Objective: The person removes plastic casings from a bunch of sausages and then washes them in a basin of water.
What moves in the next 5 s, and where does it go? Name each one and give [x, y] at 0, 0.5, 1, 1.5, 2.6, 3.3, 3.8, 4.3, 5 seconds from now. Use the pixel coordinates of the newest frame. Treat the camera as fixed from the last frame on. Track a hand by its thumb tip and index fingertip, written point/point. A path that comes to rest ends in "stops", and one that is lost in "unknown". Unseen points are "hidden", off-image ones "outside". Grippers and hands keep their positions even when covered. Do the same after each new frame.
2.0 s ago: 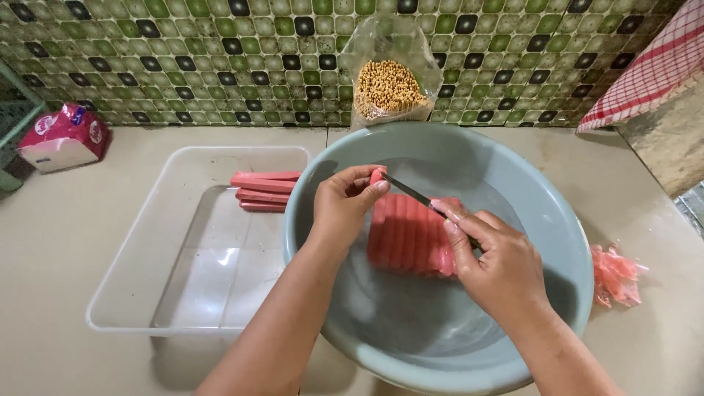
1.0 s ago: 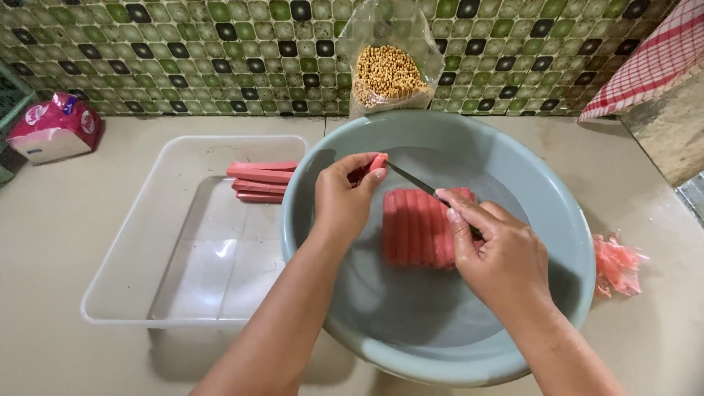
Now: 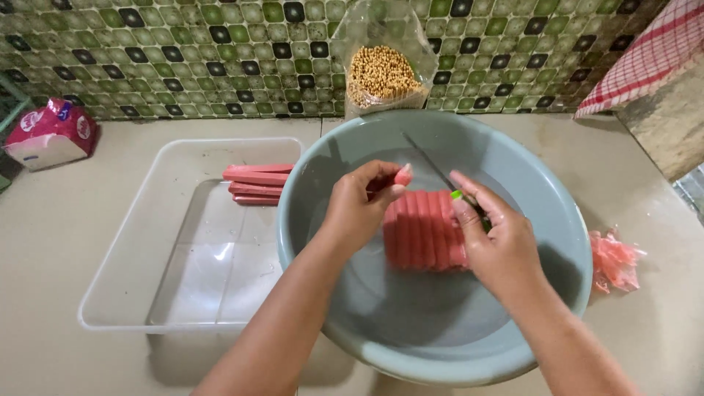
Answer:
green-handled knife: [454, 191] [446, 183] [429, 187] [421, 186] [433, 189] [407, 196] [401, 197] [461, 172] [536, 142]
long red sausage: [400, 178] [413, 184] [409, 182] [399, 203] [373, 173] [362, 198] [383, 220] [399, 208] [417, 209]
clear plastic sausage casing: hidden hidden hidden hidden [403, 175] [384, 189] [393, 197] [434, 178] [488, 162]
left hand: [406, 189]/[405, 174] [414, 193]/[416, 165] [417, 191]/[411, 171] [403, 178]/[400, 175] [341, 152]/[346, 156] [330, 161]/[339, 161] [381, 163]/[378, 181] [423, 212]/[397, 152] [416, 218]/[407, 168]
right hand: [457, 202]/[453, 175] [457, 162]/[445, 199] [432, 173]/[416, 175] [425, 177]/[413, 169] [442, 180]/[425, 177] [417, 190]/[402, 183] [411, 189]/[398, 182] [471, 165]/[455, 162] [551, 129]/[525, 130]

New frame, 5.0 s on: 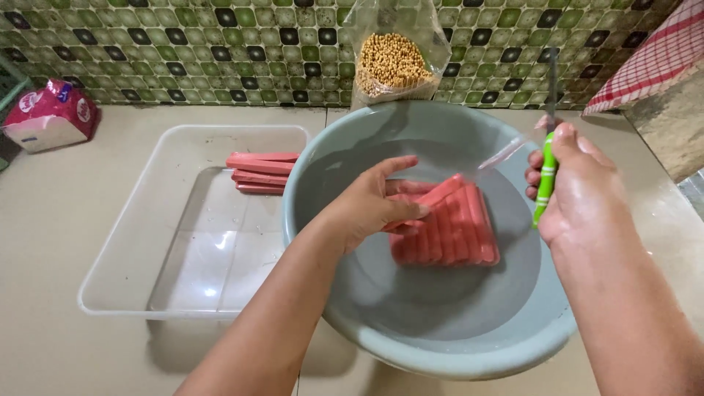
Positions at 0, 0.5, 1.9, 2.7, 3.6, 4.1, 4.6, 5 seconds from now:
green-handled knife: [550, 136] [529, 153] [545, 153] [501, 170] [531, 167] [703, 134] [673, 209] [649, 211]
long red sausage: [426, 201] [413, 182] [408, 175] [421, 177] [400, 181] [404, 184] [402, 186] [405, 192]
clear plastic sausage casing: [500, 155] [477, 163] [483, 169] [474, 171] [512, 206] [615, 181] [634, 236] [620, 255]
left hand: [425, 210]/[416, 160] [398, 192]/[379, 109] [395, 185]/[400, 173] [411, 181]/[416, 167] [396, 181]/[397, 177] [398, 188]/[400, 185] [398, 190]/[400, 188] [401, 198]/[404, 190]
right hand: [566, 123]/[539, 123] [492, 148]/[527, 140] [523, 171]/[568, 141] [466, 179]/[473, 176] [498, 180]/[518, 165] [645, 149]/[660, 140] [640, 218]/[656, 217] [623, 213]/[641, 215]

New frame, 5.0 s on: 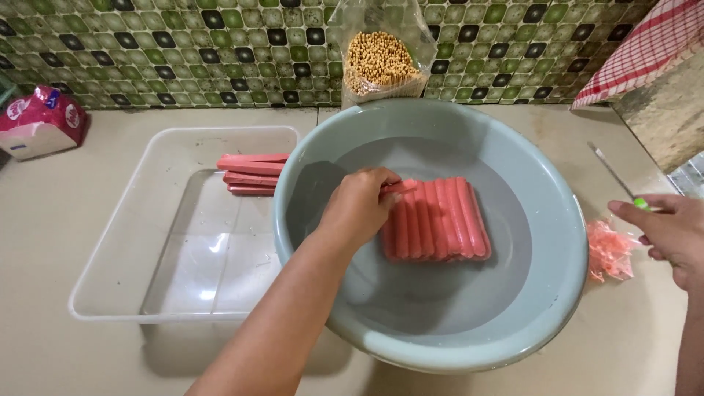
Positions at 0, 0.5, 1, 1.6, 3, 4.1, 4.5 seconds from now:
green-handled knife: [637, 200] [590, 163] [506, 169] [481, 184] [473, 187] [467, 201] [459, 181]
long red sausage: [397, 188] [318, 125] [230, 148] [247, 148] [260, 153] stops
short red sausage piece: hidden [370, 212] [370, 212] [370, 212] [370, 212] [371, 218] [417, 184]
left hand: [393, 194]/[395, 185] [320, 126]/[321, 111] [231, 153]/[210, 150] [238, 141]/[226, 145] [240, 88]/[247, 77] [373, 229]/[373, 230] [419, 165]/[413, 180]
right hand: [612, 203]/[630, 205] [570, 168]/[573, 163] [489, 175]/[492, 169] [469, 188]/[475, 185] [461, 192]/[464, 196] [454, 207]/[459, 206] [440, 178]/[432, 189]

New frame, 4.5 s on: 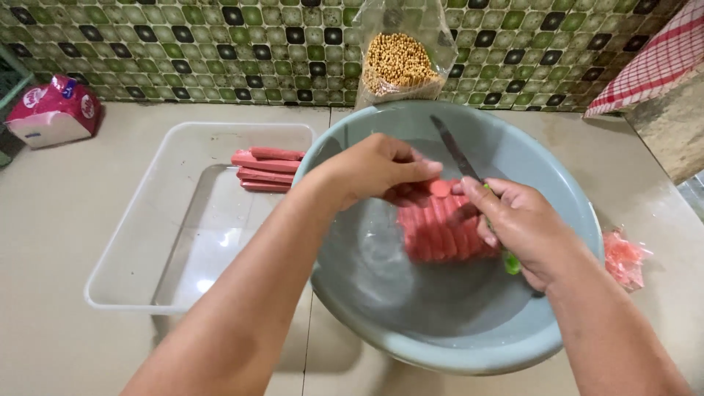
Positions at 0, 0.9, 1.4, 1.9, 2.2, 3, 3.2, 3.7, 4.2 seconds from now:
green-handled knife: [480, 187] [498, 167] [483, 161] [484, 162] [478, 168] [490, 200] [488, 207] [487, 216] [489, 233]
bunch of red sausages: [447, 223] [447, 223] [447, 223] [447, 223] [447, 223] [452, 223] [447, 223] [414, 212] [419, 211]
short red sausage piece: [439, 188] [443, 175] [403, 136] [278, 144] [289, 139] [293, 145] stops
left hand: [441, 169]/[434, 184] [443, 181]/[444, 156] [405, 139]/[398, 123] [290, 145]/[270, 135] [293, 136]/[284, 130] [420, 208]/[391, 204] [430, 204]/[401, 203] [400, 193]/[371, 184] [401, 198]/[373, 186]
right hand: [462, 183]/[452, 194] [458, 181]/[464, 173] [456, 171]/[455, 172] [461, 172]/[454, 181] [459, 178]/[454, 188] [486, 202]/[497, 194] [480, 208]/[499, 194] [483, 207]/[491, 194] [440, 190]/[451, 186]

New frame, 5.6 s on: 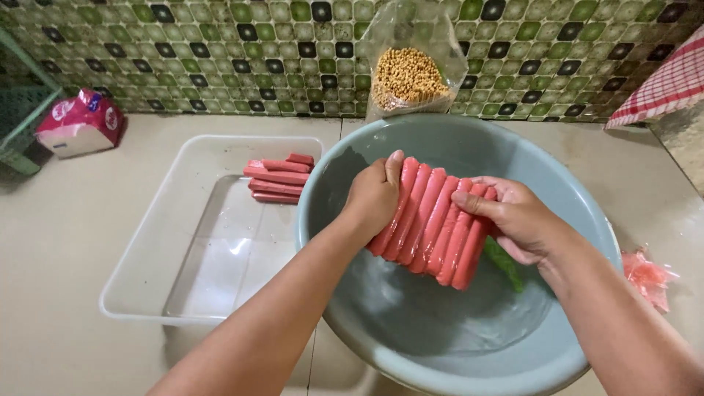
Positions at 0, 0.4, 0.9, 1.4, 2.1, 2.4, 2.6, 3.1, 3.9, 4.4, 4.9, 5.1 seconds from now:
bunch of red sausages: [431, 222] [434, 217] [461, 220] [466, 225] [466, 234] [465, 236] [464, 234] [462, 234] [460, 238] [455, 227] [454, 218] [450, 220]
left hand: [396, 151]/[401, 173] [399, 147]/[406, 167] [437, 220]/[418, 170] [443, 230]/[415, 184] [449, 240]/[413, 192] [449, 246]/[411, 201] [449, 247]/[409, 205] [438, 247]/[401, 196] [428, 254]/[401, 202] [428, 248]/[401, 195] [406, 235]/[399, 189] [395, 226]/[396, 187]
right hand: [448, 193]/[448, 189] [463, 175]/[457, 182] [477, 170]/[476, 185] [484, 172]/[490, 186] [483, 171]/[497, 183] [485, 169]/[500, 180] [486, 167]/[500, 179] [480, 171]/[493, 176] [479, 177]/[491, 186] [482, 170]/[489, 174] [451, 222]/[462, 182] [452, 231]/[468, 191]

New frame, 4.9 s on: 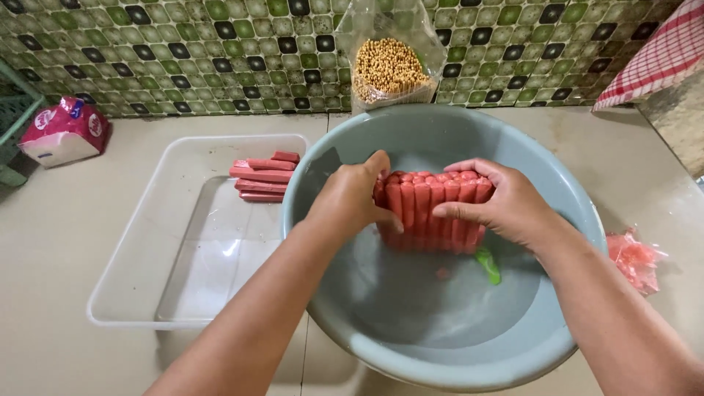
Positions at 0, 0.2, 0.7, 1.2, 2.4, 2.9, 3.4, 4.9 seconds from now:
left hand: [391, 229]/[382, 183] [380, 220]/[379, 181] [382, 214]/[375, 197] [381, 209]/[369, 196] [381, 171]/[368, 190] [389, 202]/[382, 202] [382, 221]/[375, 233] [370, 234]/[359, 235]
right hand: [434, 214]/[445, 173] [437, 223]/[451, 181] [439, 227]/[451, 187] [438, 221]/[452, 184] [434, 215]/[449, 177] [437, 219]/[449, 178] [437, 222]/[446, 181] [437, 227]/[450, 185]

